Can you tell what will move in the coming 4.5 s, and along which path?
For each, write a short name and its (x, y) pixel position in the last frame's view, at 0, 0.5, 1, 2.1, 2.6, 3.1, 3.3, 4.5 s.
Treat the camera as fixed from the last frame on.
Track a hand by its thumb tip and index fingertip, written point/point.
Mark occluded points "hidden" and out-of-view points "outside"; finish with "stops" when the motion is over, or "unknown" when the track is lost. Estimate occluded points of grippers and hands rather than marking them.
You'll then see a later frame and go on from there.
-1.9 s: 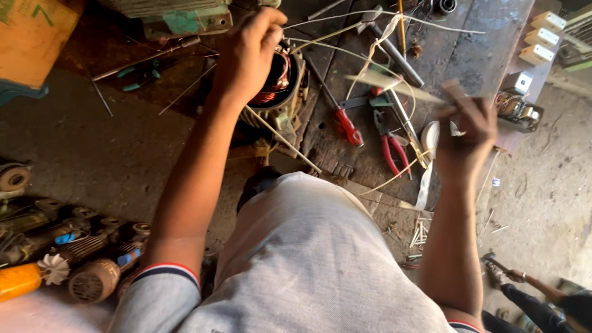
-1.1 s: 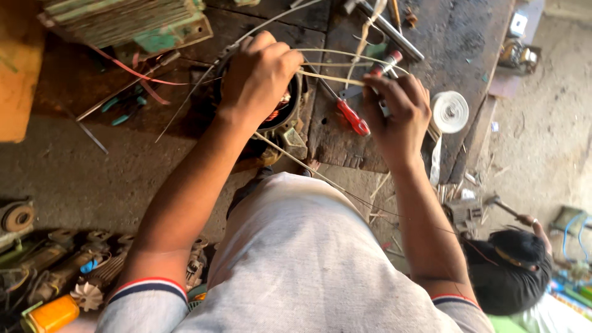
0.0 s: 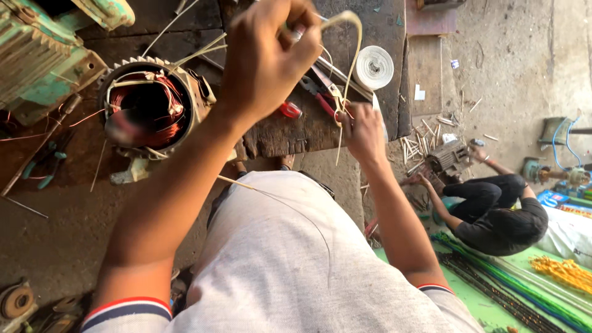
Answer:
brass-handled scissors: (339, 105) (342, 116) (311, 129) (313, 82) stops
long cream insulating sleeve: (357, 46) outside (368, 59) (364, 54) stops
short yellowish insulating sleeve: hidden hidden hidden (473, 70) (581, 106) (578, 110) (558, 86) (298, 22)
left hand: (316, 31)/(309, 33) (411, 9)/outside (292, 104)/(288, 104) (283, 10)/outside (401, 119)/(414, 98) (392, 122)/(411, 103) (398, 120)/(414, 99) (210, 64)/(214, 51)
right hand: (340, 107)/(345, 102) (344, 132)/(347, 138) (321, 150)/(329, 155) (436, 109)/(429, 106) (493, 106)/(506, 90) (489, 102)/(500, 90) (456, 99)/(463, 88) (246, 46)/(253, 51)

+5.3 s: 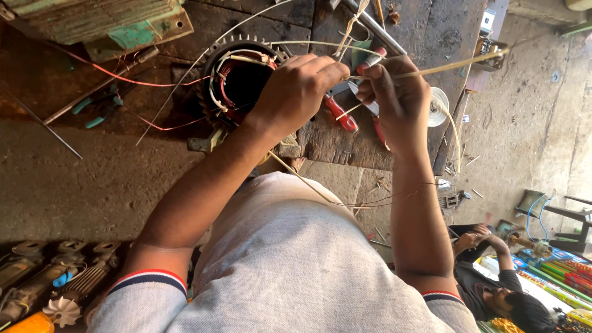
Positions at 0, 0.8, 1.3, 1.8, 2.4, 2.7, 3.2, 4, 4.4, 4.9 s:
short yellowish insulating sleeve: (444, 68) (446, 55) (292, 59) (308, 57) (328, 54) stops
cream-sleeved winding lead: (298, 177) (298, 177) (298, 177) (298, 177) (298, 177) (262, 141) (299, 156) (238, 175) (210, 165) (201, 157)
thin copper lead wire: hidden hidden hidden hidden hidden hidden hidden (334, 150) (305, 142) (282, 121)
right hand: (378, 70)/(372, 75) (396, 77)/(398, 69) (330, 80)/(342, 58) (445, 94)/(439, 64) (470, 123)/(457, 109) (490, 108)/(512, 77) (382, 192)/(385, 182) (352, 150)/(352, 144) (318, 127)/(319, 123) (349, 141)/(349, 132)

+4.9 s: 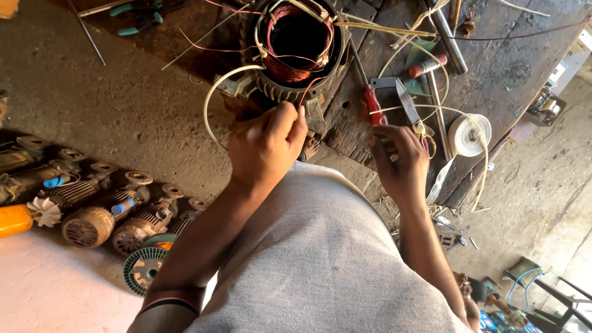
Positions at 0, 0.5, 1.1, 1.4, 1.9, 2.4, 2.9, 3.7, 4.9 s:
cream-sleeved winding lead: (209, 94) (215, 91) (214, 78) (257, 76) (325, 73) (320, 81) (321, 69) stops
thin copper lead wire: (309, 89) (317, 84) (336, 73) hidden hidden hidden hidden hidden hidden
left hand: (301, 107)/(288, 127) (313, 92)/(301, 104) (327, 80)/(316, 73) (310, 107)/(301, 81) (329, 70)/(320, 69) (320, 79)/(320, 72) (290, 62)/(313, 57) (300, 71)/(313, 68) (327, 99)/(333, 88)
right hand: (372, 138)/(376, 128) (367, 143)/(370, 136) (342, 74)/(346, 68) (389, 90)/(393, 91) (441, 128)/(444, 129) (477, 124)/(464, 126) (465, 135)/(456, 134) (478, 134)/(468, 133) outside

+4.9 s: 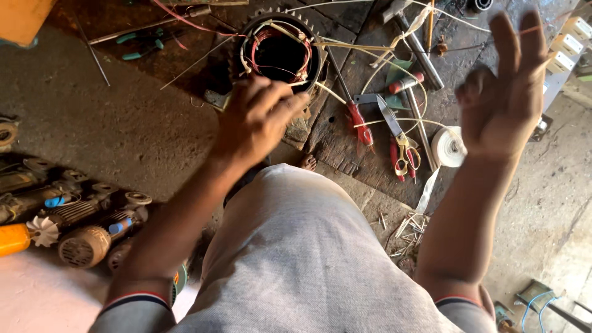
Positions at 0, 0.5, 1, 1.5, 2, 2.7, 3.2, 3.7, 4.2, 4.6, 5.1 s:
cream-sleeved winding lead: (301, 83) (289, 85) (289, 85) (289, 85) (289, 85) (289, 85) (289, 85) (288, 84) stops
thin copper lead wire: hidden (338, 121) (341, 116) (339, 103) (342, 105) (331, 107) (330, 56) (324, 61) (313, 67) (315, 65) (313, 53)
left hand: (302, 106)/(307, 96) (320, 137)/(323, 134) (328, 130)/(322, 123) (325, 117)/(326, 119) (333, 130)/(327, 128) (325, 123)/(314, 135) (355, 123)/(347, 109) (347, 101)/(353, 95) (349, 104)/(354, 106) stops
right hand: (546, 71)/(534, 26) (359, 126)/(354, 119) (363, 107)/(361, 99) (359, 108)/(359, 100) (357, 113)/(362, 102) (358, 114)/(350, 101) (356, 57)/(349, 51) (339, 56)/(324, 49) (326, 59)/(310, 57) (324, 58)/(317, 58) (335, 52)/(322, 49)

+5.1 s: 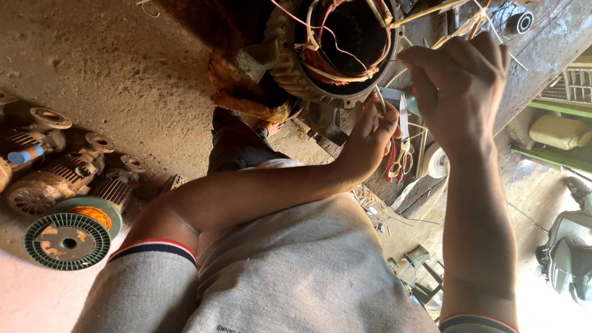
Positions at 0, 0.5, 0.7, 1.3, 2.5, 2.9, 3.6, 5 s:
thin copper lead wire: (391, 61) (401, 66) (400, 79) (399, 127) (404, 124) (411, 127) (408, 120) (389, 67)
left hand: (395, 114)/(397, 118) (398, 125)/(396, 117) (385, 136)/(389, 121) (378, 148)/(374, 138) (381, 136)/(383, 122) (394, 139)/(390, 141) (389, 130)/(385, 141) (389, 121)/(387, 109)
right hand: (417, 70)/(407, 63) (436, 68)/(421, 64) (452, 91)/(448, 86) (411, 129)/(420, 123) (410, 137)/(419, 127) (419, 125)/(431, 117) (420, 112)/(427, 111) (407, 71)/(402, 70)

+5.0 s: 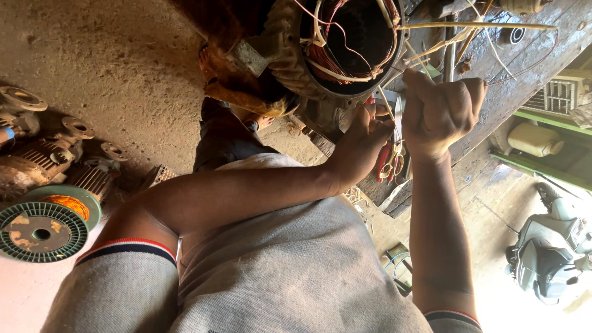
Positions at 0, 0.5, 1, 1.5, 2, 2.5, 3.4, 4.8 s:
short yellowish insulating sleeve: (476, 25) (476, 25) (476, 25) (476, 25) (476, 25) (476, 25) (476, 25) (430, 94)
cream-sleeved winding lead: (347, 79) (348, 78) (348, 78) (347, 77) (344, 77) (345, 74) (343, 74) (379, 96)
thin copper lead wire: (395, 73) (392, 77) (394, 64) (379, 67) (380, 77) (412, 100) hidden hidden
left hand: (390, 125)/(387, 113) (391, 116)/(388, 117) (390, 117)/(387, 117) (382, 103)/(389, 112) (376, 92)/(382, 104) (378, 87)/(377, 115) (379, 132)/(375, 149) (450, 109)/(459, 79)
right hand: (412, 78)/(408, 77) (412, 77)/(402, 80) (415, 73)/(408, 71) (395, 78)/(391, 72) (396, 87)/(394, 83) (437, 105)/(433, 99) (381, 132)/(377, 124) (364, 116)/(372, 113)

